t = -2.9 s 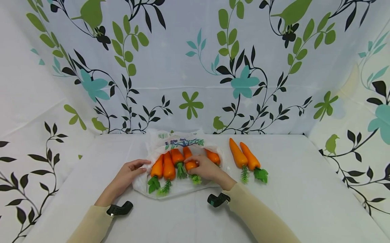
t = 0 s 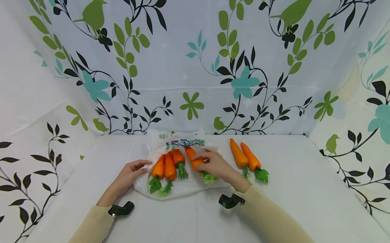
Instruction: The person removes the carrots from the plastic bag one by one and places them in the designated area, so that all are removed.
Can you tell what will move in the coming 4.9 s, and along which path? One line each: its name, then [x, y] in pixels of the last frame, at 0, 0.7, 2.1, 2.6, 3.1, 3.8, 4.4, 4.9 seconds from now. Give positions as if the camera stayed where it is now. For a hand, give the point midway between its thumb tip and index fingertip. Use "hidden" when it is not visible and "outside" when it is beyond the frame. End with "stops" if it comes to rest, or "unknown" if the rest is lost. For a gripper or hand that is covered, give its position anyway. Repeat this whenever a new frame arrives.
orange carrot with light green sprigs: [194, 159] [209, 160] [251, 154] [264, 154] [266, 159] [260, 157] stops
right hand: [191, 164] [209, 167] [253, 161] [263, 160] [264, 164] [260, 161] [263, 159] [261, 158]

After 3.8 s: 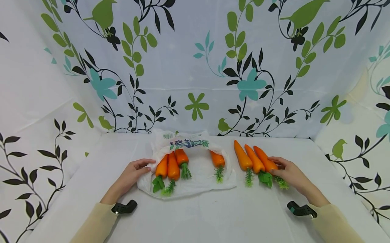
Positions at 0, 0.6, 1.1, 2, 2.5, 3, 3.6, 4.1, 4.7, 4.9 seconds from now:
orange carrot with feathery green top: [217, 159] [217, 159] [217, 159] [217, 159] [217, 159] [217, 159] [215, 160] [210, 161] [202, 161] [200, 160]
right hand: [264, 164] [268, 162] [265, 160] [240, 165] [223, 166] [216, 163] [211, 162] [207, 166] [199, 167] [196, 166]

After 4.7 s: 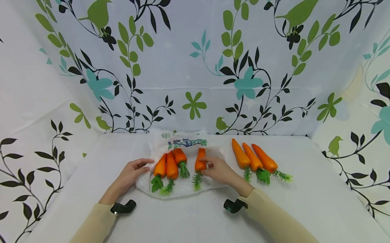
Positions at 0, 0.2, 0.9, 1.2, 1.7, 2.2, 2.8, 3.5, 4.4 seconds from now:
orange carrot with feathery green top: [200, 160] [199, 159] [197, 160] [197, 160] [198, 161] [197, 161] [202, 160] [218, 161] [243, 158]
right hand: [197, 166] [194, 165] [194, 166] [194, 166] [196, 165] [197, 163] [203, 162] [223, 164] [248, 162]

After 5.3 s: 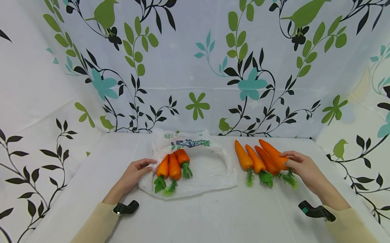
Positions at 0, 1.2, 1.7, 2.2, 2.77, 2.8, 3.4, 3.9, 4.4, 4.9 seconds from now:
orange carrot with feathery green top: [275, 155] [278, 161] [278, 161] [278, 161] [281, 161] stops
right hand: [277, 158] [281, 165] [279, 165] [281, 162] [286, 160] [286, 160] [276, 158] [256, 163] [237, 165] [219, 164]

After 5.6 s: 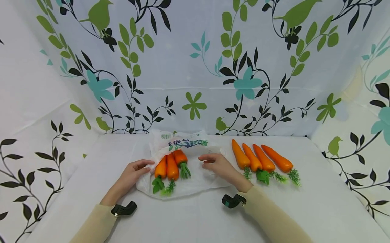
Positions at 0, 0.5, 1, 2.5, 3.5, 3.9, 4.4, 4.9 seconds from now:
orange carrot with dark green stalks: [180, 156] [180, 156] [179, 156] [181, 160] [186, 162] [191, 162] [201, 165] [210, 164]
right hand: [197, 162] [188, 160] [180, 159] [177, 165] [185, 166] [190, 166] [203, 168] [213, 167]

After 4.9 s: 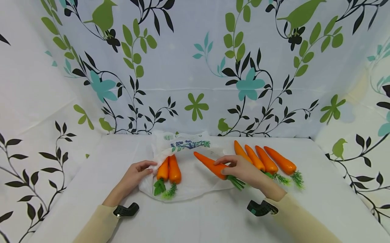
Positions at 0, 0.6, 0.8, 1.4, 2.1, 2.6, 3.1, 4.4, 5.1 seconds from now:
orange carrot with dark green stalks: [212, 165] [229, 163] [239, 160] [272, 152] [291, 150] [291, 156] [286, 159] stops
right hand: [215, 168] [233, 165] [243, 163] [274, 155] [292, 153] [291, 158] [287, 161] [274, 155] [242, 163]

